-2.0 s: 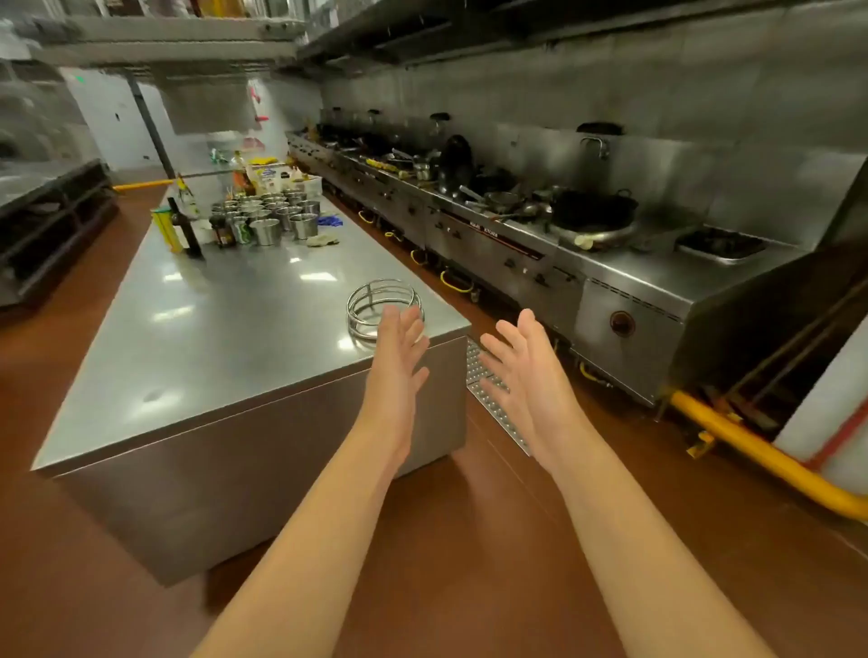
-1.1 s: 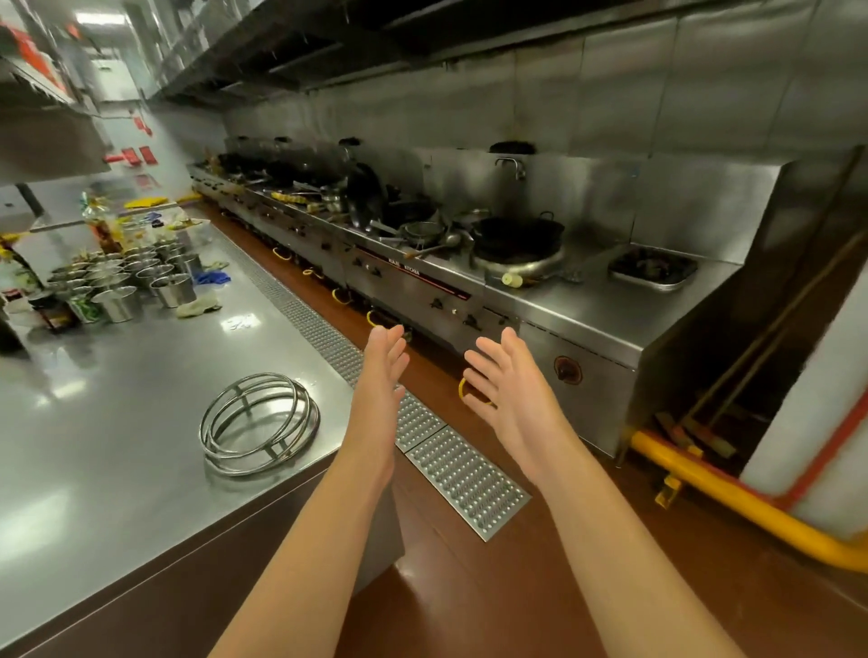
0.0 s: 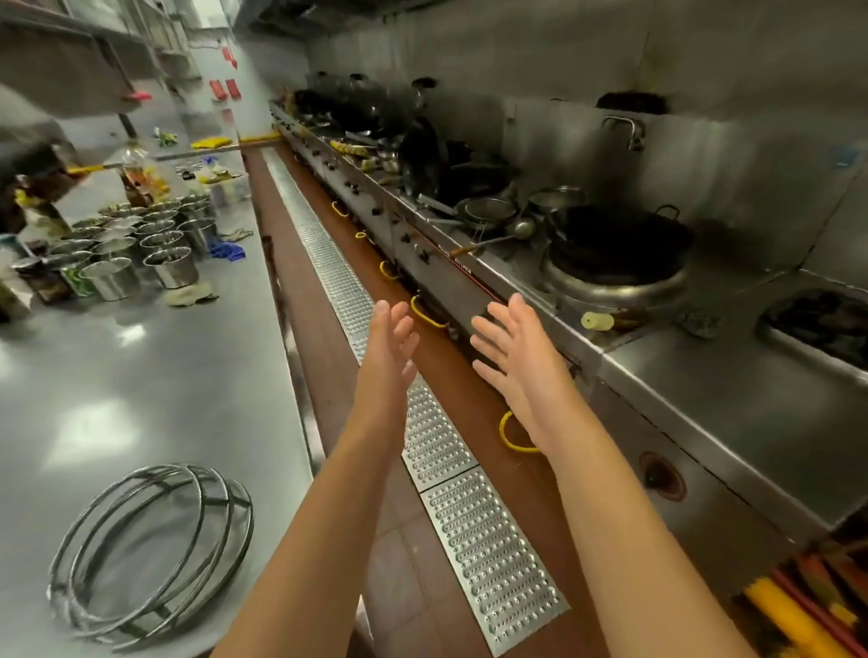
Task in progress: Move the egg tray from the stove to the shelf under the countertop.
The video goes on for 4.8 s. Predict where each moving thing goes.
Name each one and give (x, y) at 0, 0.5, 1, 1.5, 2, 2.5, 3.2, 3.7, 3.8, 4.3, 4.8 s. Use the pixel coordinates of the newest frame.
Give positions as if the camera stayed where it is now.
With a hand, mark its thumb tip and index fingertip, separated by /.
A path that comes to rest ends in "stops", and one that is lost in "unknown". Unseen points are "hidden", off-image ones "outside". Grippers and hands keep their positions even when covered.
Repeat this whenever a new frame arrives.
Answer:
left hand: (385, 301)/(411, 300) (348, 224)/(360, 230) (325, 190)/(338, 196) (309, 170)/(321, 176) (299, 164)/(305, 170) (270, 140)/(279, 146) (273, 123)/(279, 128) (270, 125)/(276, 131) (267, 128)/(273, 132) (256, 115)/(264, 118) (266, 105)/(273, 108)
right hand: (505, 296)/(487, 301) (424, 239)/(413, 254) (397, 198)/(393, 212) (360, 175)/(352, 188) (341, 167)/(335, 177) (310, 140)/(308, 150) (306, 127)/(300, 134) (299, 129)/(296, 137) (296, 130)/(293, 138) (281, 111)/(283, 119) (291, 107)/(290, 113)

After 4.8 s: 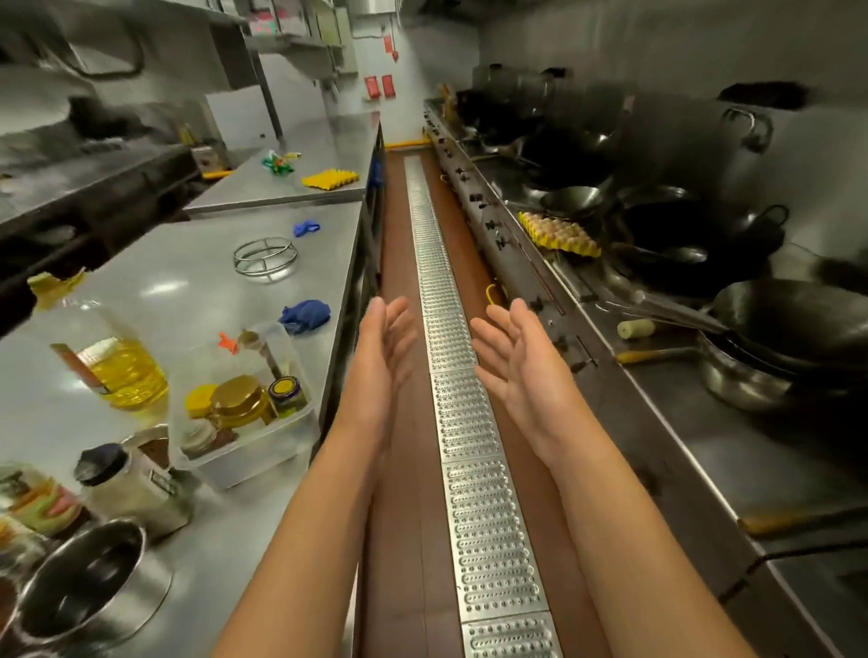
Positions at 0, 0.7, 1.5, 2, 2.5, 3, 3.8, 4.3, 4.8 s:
left hand: (378, 299)/(410, 292) (382, 240)/(399, 242) (407, 157)/(420, 163) (393, 146)/(401, 152) (405, 137)/(414, 144) (453, 129)/(465, 136) (500, 118)/(510, 122) (548, 151)/(553, 159) (553, 188)/(552, 197)
right hand: (508, 301)/(489, 301) (456, 239)/(444, 250) (458, 159)/(452, 169) (436, 150)/(426, 160) (444, 144)/(440, 153) (488, 136)/(489, 144) (534, 126)/(532, 133) (569, 140)/(570, 151) (577, 190)/(575, 202)

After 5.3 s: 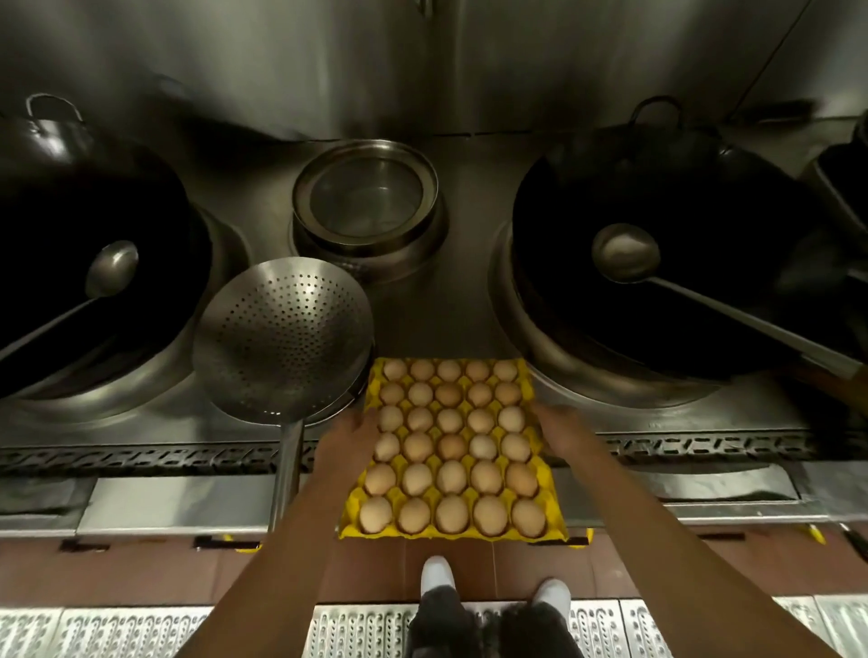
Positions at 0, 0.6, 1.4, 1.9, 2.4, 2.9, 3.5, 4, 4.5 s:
yellow tray of eggs: (450, 440) (451, 442) (467, 448) (526, 479) (735, 597) outside outside outside outside
left hand: (376, 404)/(372, 413) (367, 407)/(366, 419) (371, 402)/(385, 414) (422, 409)/(435, 430) (610, 489)/(632, 517) outside outside outside outside
right hand: (526, 398)/(526, 420) (526, 408)/(520, 425) (561, 415)/(548, 420) (656, 463)/(632, 463) outside outside outside unknown

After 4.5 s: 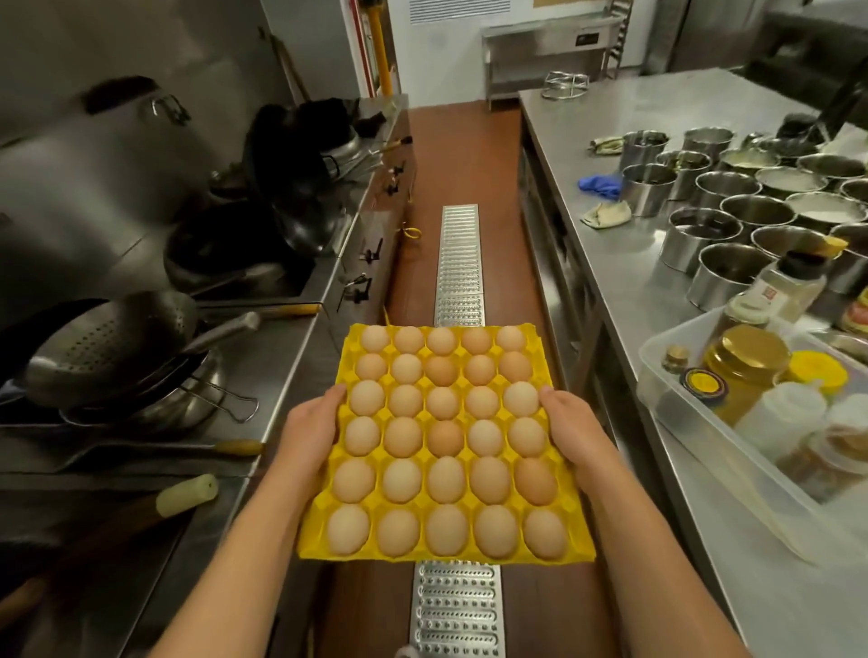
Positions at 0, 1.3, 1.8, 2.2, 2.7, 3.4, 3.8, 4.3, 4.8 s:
yellow tray of eggs: (443, 429) (467, 232) (474, 193) (459, 177) (455, 151) (475, 116) (470, 110) (460, 100) (466, 92)
left hand: (342, 382)/(356, 403) (411, 202)/(421, 213) (420, 169)/(428, 180) (414, 156)/(420, 168) (413, 133)/(419, 148) (439, 102)/(445, 111) (435, 96)/(438, 109) (429, 91)/(432, 101) (438, 85)/(443, 91)
right hand: (542, 382)/(527, 406) (525, 211)/(512, 225) (523, 170)/(513, 182) (503, 158)/(494, 171) (494, 133)/(485, 144) (507, 101)/(500, 113) (500, 94)/(493, 105) (487, 85)/(481, 95) (491, 80)/(485, 88)

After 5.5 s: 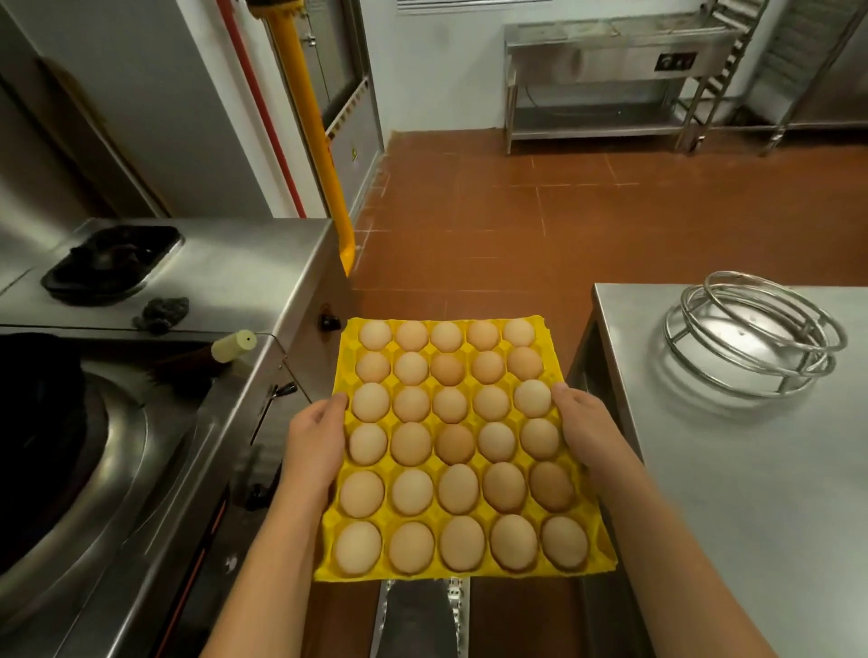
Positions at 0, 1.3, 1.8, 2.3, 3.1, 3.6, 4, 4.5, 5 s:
yellow tray of eggs: (454, 434) (485, 182) (507, 136) (545, 105) (662, 81) (720, 77) (779, 63) (852, 70) outside
left hand: (342, 390)/(362, 407) (426, 160)/(432, 168) (458, 112)/(469, 109) (513, 79)/(515, 90) (629, 55)/(628, 67) (696, 48)/(688, 67) (766, 34)/(754, 51) (837, 40)/(823, 59) outside
right hand: (556, 378)/(536, 394) (543, 155)/(531, 171) (562, 118)/(554, 137) (600, 99)/(585, 102) (721, 71)/(707, 76) (782, 71)/(766, 75) (843, 56)/(825, 68) outside outside

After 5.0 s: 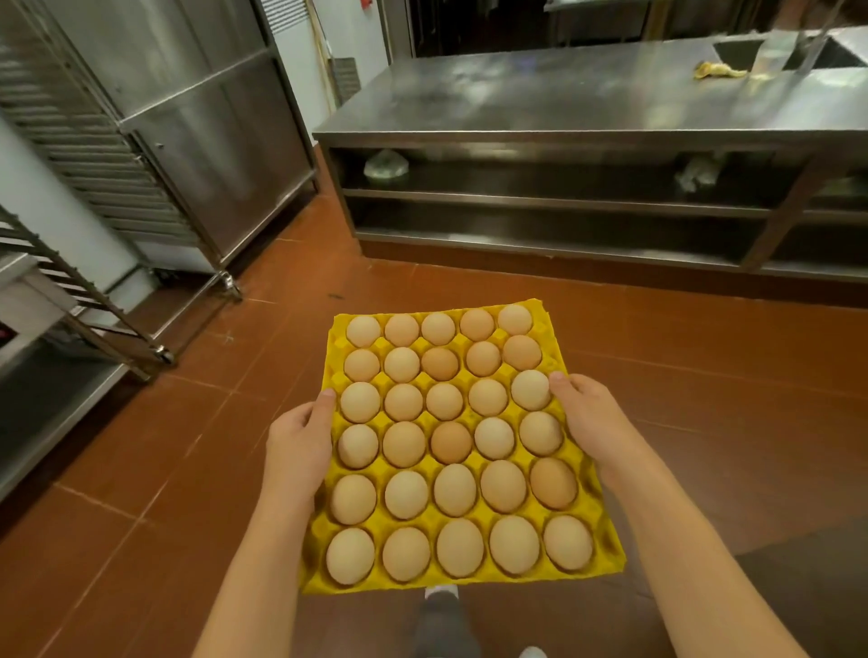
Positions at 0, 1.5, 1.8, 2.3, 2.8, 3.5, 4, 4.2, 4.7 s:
yellow tray of eggs: (449, 431) (529, 197) (528, 170) (478, 155) (436, 137) (430, 129) (410, 128) (398, 128) (395, 134)
left hand: (327, 384)/(335, 412) (469, 168)/(476, 186) (469, 153)/(474, 170) (427, 140)/(430, 161) (394, 122)/(393, 143) (392, 116)/(391, 134) (375, 113)/(380, 127) (366, 114)/(372, 119) (366, 124)/(371, 127)
right hand: (548, 365)/(550, 394) (593, 172)/(579, 188) (581, 144)/(570, 152) (522, 129)/(512, 135) (474, 120)/(468, 128) (464, 114)/(458, 121) (444, 114)/(439, 121) (433, 118)/(428, 123) (427, 130)/(422, 131)

